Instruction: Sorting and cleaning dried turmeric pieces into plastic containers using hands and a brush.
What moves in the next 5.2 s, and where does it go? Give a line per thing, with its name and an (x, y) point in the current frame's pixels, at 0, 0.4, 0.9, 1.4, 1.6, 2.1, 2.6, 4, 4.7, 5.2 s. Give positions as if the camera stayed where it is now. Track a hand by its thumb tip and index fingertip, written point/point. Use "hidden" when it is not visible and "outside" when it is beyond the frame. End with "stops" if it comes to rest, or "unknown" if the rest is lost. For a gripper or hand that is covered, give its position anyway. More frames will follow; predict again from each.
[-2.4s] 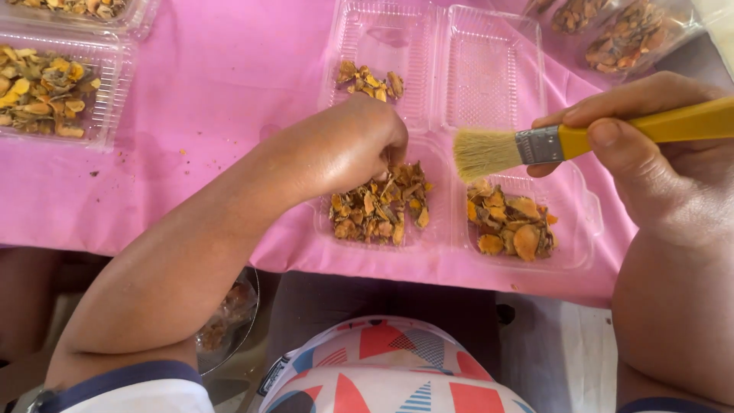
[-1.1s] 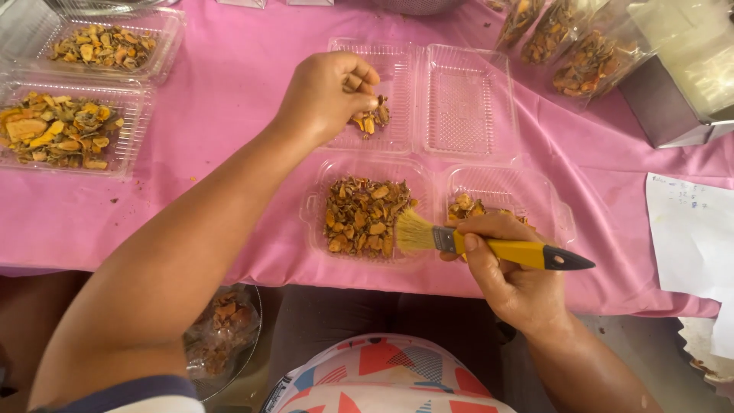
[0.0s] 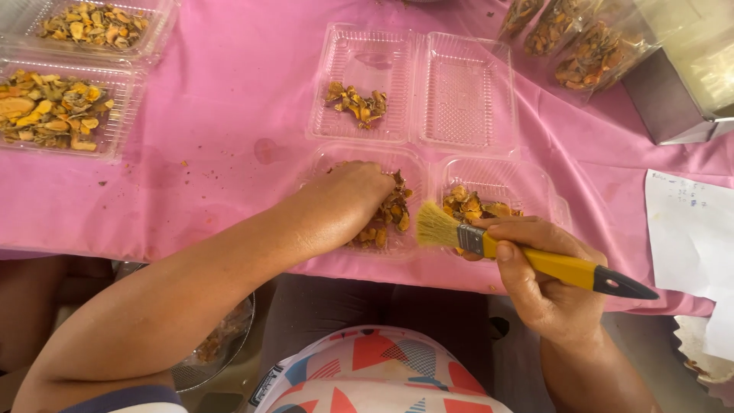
yellow-handled paintbrush: (533, 257) (537, 251) (551, 245) (557, 243) (510, 236) (487, 258) (501, 242) (562, 251) (563, 250) (496, 244)
pinch of dried turmeric pieces: hidden hidden hidden (383, 182) (396, 192) (388, 193) (382, 220) hidden hidden hidden
left hand: (353, 205)/(359, 216) (357, 201)/(362, 214) (351, 207)/(360, 216) (375, 197)/(390, 201) (399, 207)/(407, 196) (391, 208)/(390, 192) (376, 229)/(376, 220) (371, 208)/(373, 210) (360, 207)/(363, 209) (401, 193)/(410, 176)
right hand: (505, 245)/(495, 230) (511, 236)/(500, 225) (518, 227)/(508, 218) (524, 225)/(515, 214) (491, 233)/(487, 213) (465, 250)/(455, 235) (486, 233)/(473, 222) (531, 234)/(523, 217) (532, 231)/(529, 213) (480, 238)/(474, 222)

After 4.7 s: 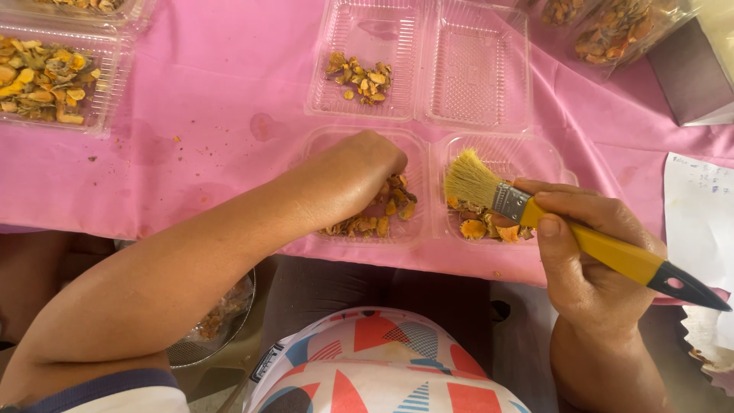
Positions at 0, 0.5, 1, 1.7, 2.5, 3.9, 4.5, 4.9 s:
yellow-handled paintbrush: (579, 237) (506, 229) (518, 232) (545, 231) (540, 229) (495, 226) (495, 242) (498, 223)
pinch of dried turmeric pieces: hidden (404, 162) (395, 162) (387, 61) hidden hidden hidden hidden
left hand: (362, 188)/(365, 191) (405, 174)/(416, 155) (388, 168)/(393, 155) (387, 73)/(388, 59) (341, 134)/(349, 153) (343, 210)/(360, 208) (386, 167)/(390, 153) (393, 167)/(394, 155)
right hand: (546, 217)/(543, 198) (489, 223)/(484, 206) (499, 223)/(491, 202) (518, 217)/(509, 201) (508, 210)/(505, 192) (472, 213)/(473, 197) (470, 232)/(464, 216) (476, 215)/(472, 198)

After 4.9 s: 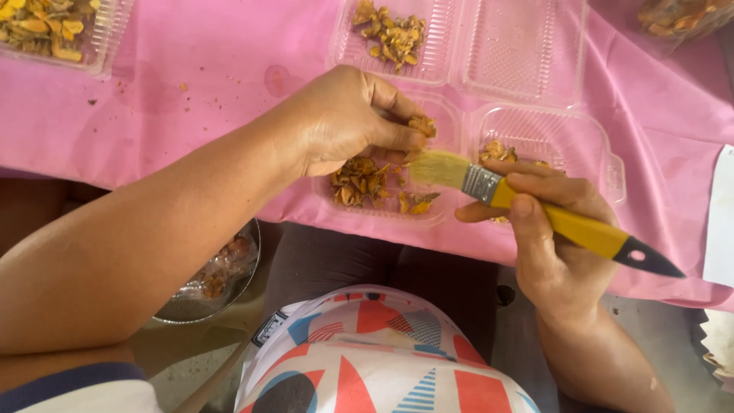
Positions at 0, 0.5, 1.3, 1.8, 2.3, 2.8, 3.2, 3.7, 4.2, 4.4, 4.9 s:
yellow-handled paintbrush: (544, 213) (545, 218) (535, 215) (532, 211) (530, 214) (528, 216) (526, 215) (527, 216) (553, 225) (549, 223) (518, 223)
pinch of dried turmeric pieces: (421, 127) (412, 26) hidden hidden hidden hidden hidden hidden hidden hidden hidden
left hand: (426, 141)/(427, 127) (387, 38)/(421, 23) (388, 176)/(396, 181) (391, 181)/(391, 188) (393, 205)/(393, 209) (350, 188)/(373, 206) (351, 186)/(402, 208) (340, 181)/(361, 184) (394, 149)/(409, 151) (413, 153)/(421, 139) (412, 148)/(416, 137)
right hand: (520, 202)/(516, 183) (521, 203)/(516, 189) (517, 194)/(516, 182) (515, 190)/(515, 178) (512, 192)/(512, 180) (510, 195)/(510, 183) (508, 194)/(508, 183) (509, 194)/(508, 182) (538, 208)/(542, 187) (536, 207)/(543, 184) (502, 209)/(501, 193)

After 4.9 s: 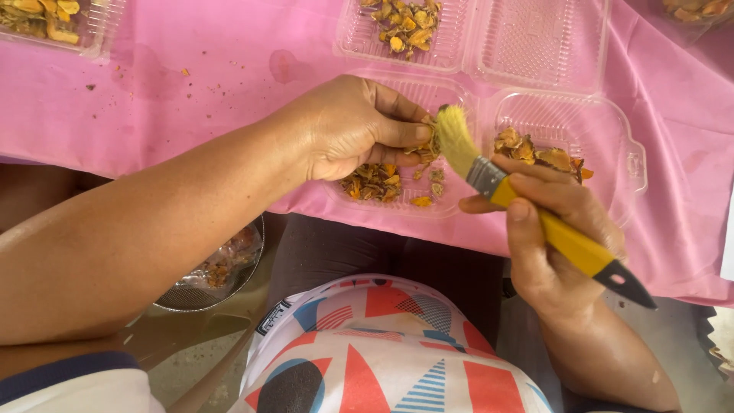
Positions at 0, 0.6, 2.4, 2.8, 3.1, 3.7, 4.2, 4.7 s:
yellow-handled paintbrush: (539, 218) (567, 215) (549, 214) (541, 217) (537, 219) stops
pinch of dried turmeric pieces: (429, 138) (423, 131) (423, 11) hidden hidden hidden hidden hidden
right hand: (523, 204)/(521, 187) (551, 203)/(551, 183) (526, 187)/(518, 181) (517, 192)/(514, 184) (515, 193)/(511, 187) (512, 196)/(509, 188) stops

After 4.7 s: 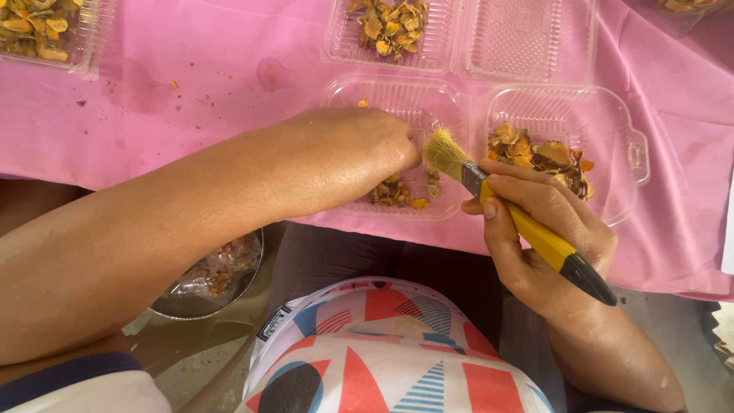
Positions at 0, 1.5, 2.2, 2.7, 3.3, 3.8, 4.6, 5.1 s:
yellow-handled paintbrush: (517, 218) (561, 216) (584, 203) (565, 209) (516, 215) (518, 209) (527, 203) (586, 223)
pinch of dried turmeric pieces: hidden (396, 142) (422, 151) (421, 122) hidden hidden hidden hidden
left hand: (410, 188)/(388, 192) (414, 141)/(422, 134) (435, 144)/(431, 128) (434, 110)/(432, 98) (399, 3)/(413, 3) (375, 162)/(384, 174) (397, 200)/(401, 194) (406, 166)/(432, 166)
right hand: (493, 195)/(492, 185) (541, 198)/(539, 178) (560, 181)/(554, 160) (548, 188)/(544, 172) (495, 194)/(492, 182) (503, 184)/(502, 172) (510, 178)/(504, 170) (569, 200)/(571, 175)

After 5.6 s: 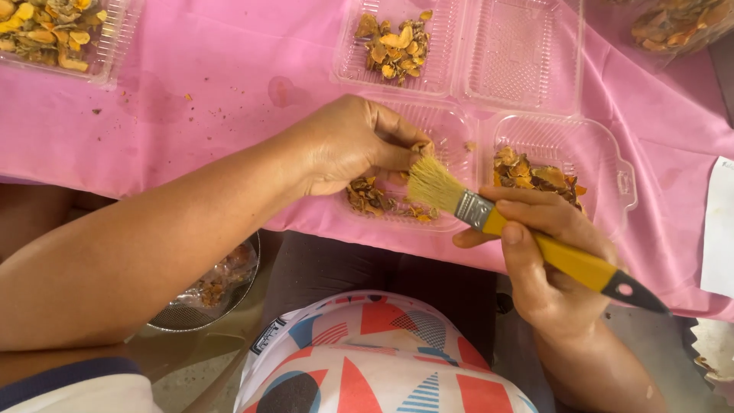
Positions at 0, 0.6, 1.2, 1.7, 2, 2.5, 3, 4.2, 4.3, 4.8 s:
yellow-handled paintbrush: (534, 243) (535, 224) (529, 227) (522, 226) (511, 227) (509, 224) (504, 225) (499, 231) (508, 235) (525, 222)
clear plastic container of turmeric pieces: (404, 165) (404, 165) (404, 165) (404, 165) (404, 165) (404, 165) (404, 165) (404, 165) (402, 174) (437, 167)
pinch of dried turmeric pieces: (417, 157) (415, 79) (417, 41) hidden hidden hidden hidden hidden hidden hidden
left hand: (422, 163)/(430, 146) (420, 85)/(427, 62) (412, 52)/(423, 22) (365, 70)/(379, 70) (359, 151)/(343, 166) (348, 164)/(348, 176) (350, 183)/(366, 192) (391, 202)/(383, 195) (370, 207)/(379, 204) (402, 204)/(399, 213)
right hand: (516, 222)/(510, 208) (513, 202)/(508, 191) (507, 205)/(500, 199) (502, 204)/(495, 199) (494, 205)/(489, 199) (490, 206)/(485, 197) (485, 207)/(483, 197) (482, 213)/(480, 201) (489, 216)/(487, 207) (506, 200)/(501, 193)

